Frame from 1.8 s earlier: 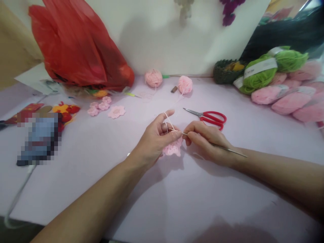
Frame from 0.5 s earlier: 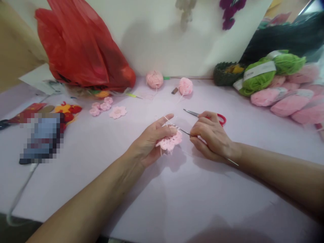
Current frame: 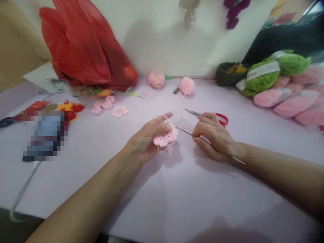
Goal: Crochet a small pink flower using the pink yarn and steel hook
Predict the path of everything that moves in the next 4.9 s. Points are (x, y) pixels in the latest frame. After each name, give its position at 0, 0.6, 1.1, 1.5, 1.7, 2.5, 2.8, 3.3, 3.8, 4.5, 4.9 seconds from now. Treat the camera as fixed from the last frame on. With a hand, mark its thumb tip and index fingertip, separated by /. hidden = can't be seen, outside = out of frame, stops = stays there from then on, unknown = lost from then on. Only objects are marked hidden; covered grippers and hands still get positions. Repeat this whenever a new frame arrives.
pink crochet flower with loose yarn: (166, 138) (176, 141) (181, 145) (181, 145) (179, 147) (180, 144) (181, 145) (172, 142) (170, 142) (175, 138) (180, 143)
steel crochet hook: (208, 144) (210, 143) (209, 142) (209, 141) (208, 140) (207, 136) (207, 136) (211, 132) (214, 134) (207, 150) (202, 147)
left hand: (174, 128)/(173, 115) (186, 132)/(174, 109) (191, 135)/(181, 114) (192, 134)/(182, 116) (190, 137)/(179, 113) (182, 132)/(181, 115) (184, 135)/(181, 115) (178, 133)/(179, 115) (178, 135)/(180, 120) (178, 132)/(177, 118) (187, 129)/(181, 119)
right hand: (196, 139)/(197, 144) (195, 134)/(193, 140) (194, 134)/(193, 139) (195, 134)/(192, 138) (193, 135)/(185, 132) (192, 131)/(180, 130) (192, 131)/(181, 130) (193, 128)/(181, 134) (193, 132)/(182, 138) (189, 139)/(181, 135) (187, 134)/(193, 139)

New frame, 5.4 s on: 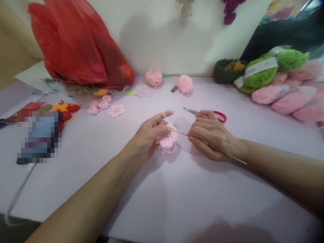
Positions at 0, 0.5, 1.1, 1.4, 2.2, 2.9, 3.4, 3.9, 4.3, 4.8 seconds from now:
pink crochet flower with loose yarn: (168, 138) (177, 144) (175, 143) (174, 143) (169, 137) (166, 141) (179, 142) (177, 141) (165, 137) (163, 138)
steel crochet hook: (210, 146) (209, 140) (205, 143) (206, 145) (206, 144) (209, 142) (200, 143) (200, 142) (207, 142) (211, 144)
left hand: (176, 129)/(173, 113) (185, 134)/(184, 118) (185, 133)/(183, 120) (184, 132)/(181, 117) (178, 127)/(177, 114) (176, 132)/(181, 117) (187, 131)/(176, 115) (187, 131)/(173, 113) (175, 128)/(174, 114) (169, 132)/(176, 115)
right hand: (192, 139)/(194, 144) (192, 136)/(191, 141) (189, 139)/(186, 139) (187, 139)/(190, 144) (190, 136)/(192, 139) (194, 136)/(194, 144) (187, 134)/(187, 137) (186, 133)/(187, 137) (193, 135)/(193, 140) (195, 139)/(194, 145)

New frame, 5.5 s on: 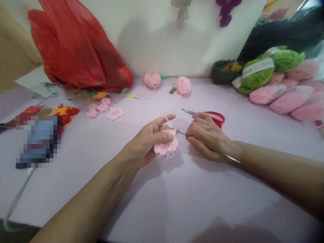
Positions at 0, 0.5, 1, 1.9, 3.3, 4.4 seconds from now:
pink crochet flower with loose yarn: (166, 144) (165, 141) (157, 139) (172, 146) (174, 144) (177, 151)
steel crochet hook: (206, 145) (206, 144) (207, 144) (206, 141) (204, 137) (206, 138)
left hand: (177, 136)/(175, 116) (175, 135)/(169, 115) (165, 133)/(171, 118) (182, 138)/(177, 114) (184, 138)/(173, 114) (185, 141)/(180, 118)
right hand: (189, 139)/(189, 143) (191, 138)/(191, 143) (192, 139)/(191, 144) (192, 136)/(190, 143) (188, 132)/(176, 132) (189, 133)/(174, 132)

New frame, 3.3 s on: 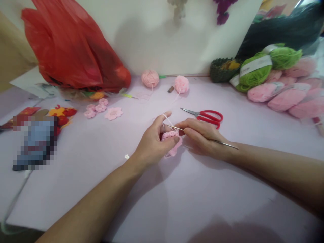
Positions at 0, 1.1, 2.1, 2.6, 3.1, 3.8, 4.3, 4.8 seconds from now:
pink crochet flower with loose yarn: (172, 143) (176, 150) (174, 145) (169, 144) (165, 144) (168, 142) (172, 143) (165, 139)
steel crochet hook: (202, 136) (204, 137) (203, 132) (206, 132) (207, 135) (202, 147) (197, 147) (208, 144)
left hand: (182, 137)/(171, 113) (183, 141)/(178, 117) (177, 135)/(177, 117) (174, 133)/(174, 117) (171, 133)/(172, 119) (172, 132)/(170, 117) (179, 131)/(176, 119) (171, 130)/(171, 115)
right hand: (186, 131)/(175, 131) (187, 133)/(172, 131) (187, 127)/(174, 131) (187, 128)/(176, 133) (188, 133)/(174, 135) (183, 138)/(178, 137) (181, 134)/(185, 137) (189, 138)/(188, 144)

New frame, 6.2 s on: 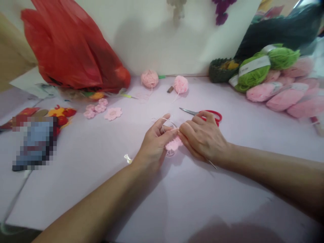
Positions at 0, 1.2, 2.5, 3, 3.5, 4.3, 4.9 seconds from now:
pink crochet flower with loose yarn: (174, 142) (159, 138) (172, 145) (173, 144) (159, 140) (170, 146) (166, 144)
steel crochet hook: (193, 144) (200, 144) (203, 143) (194, 145) (201, 143) (199, 142) (203, 140)
left hand: (181, 129)/(170, 114) (167, 127)/(167, 114) (180, 132)/(180, 119) (180, 130)/(174, 114) (168, 130)/(172, 115) (179, 133)/(173, 114) (176, 133)/(176, 118)
right hand: (182, 132)/(186, 138) (186, 139)/(188, 142) (189, 136)/(189, 142) (180, 134)/(185, 138) (187, 138)/(188, 141) (186, 135)/(187, 141) (189, 132)/(190, 143)

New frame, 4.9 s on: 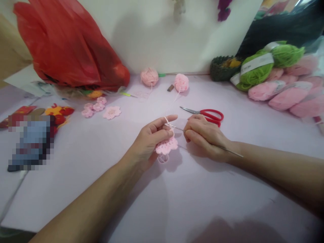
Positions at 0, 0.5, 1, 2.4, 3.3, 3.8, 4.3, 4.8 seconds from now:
steel crochet hook: (205, 140) (206, 137) (203, 128) (214, 126) (212, 128) (213, 128) (211, 129) (208, 132)
left hand: (177, 133)/(177, 117) (178, 133)/(176, 114) (178, 133)/(180, 120) (173, 128)/(170, 112) (174, 130)/(171, 113) (175, 130)/(171, 113) (175, 131)/(161, 106) (175, 129)/(163, 106)
right hand: (190, 132)/(191, 143) (189, 128)/(190, 142) (187, 122)/(191, 139) (192, 123)/(199, 137) (191, 124)/(197, 140) (190, 125)/(197, 140) (189, 125)/(194, 141) (186, 125)/(188, 143)

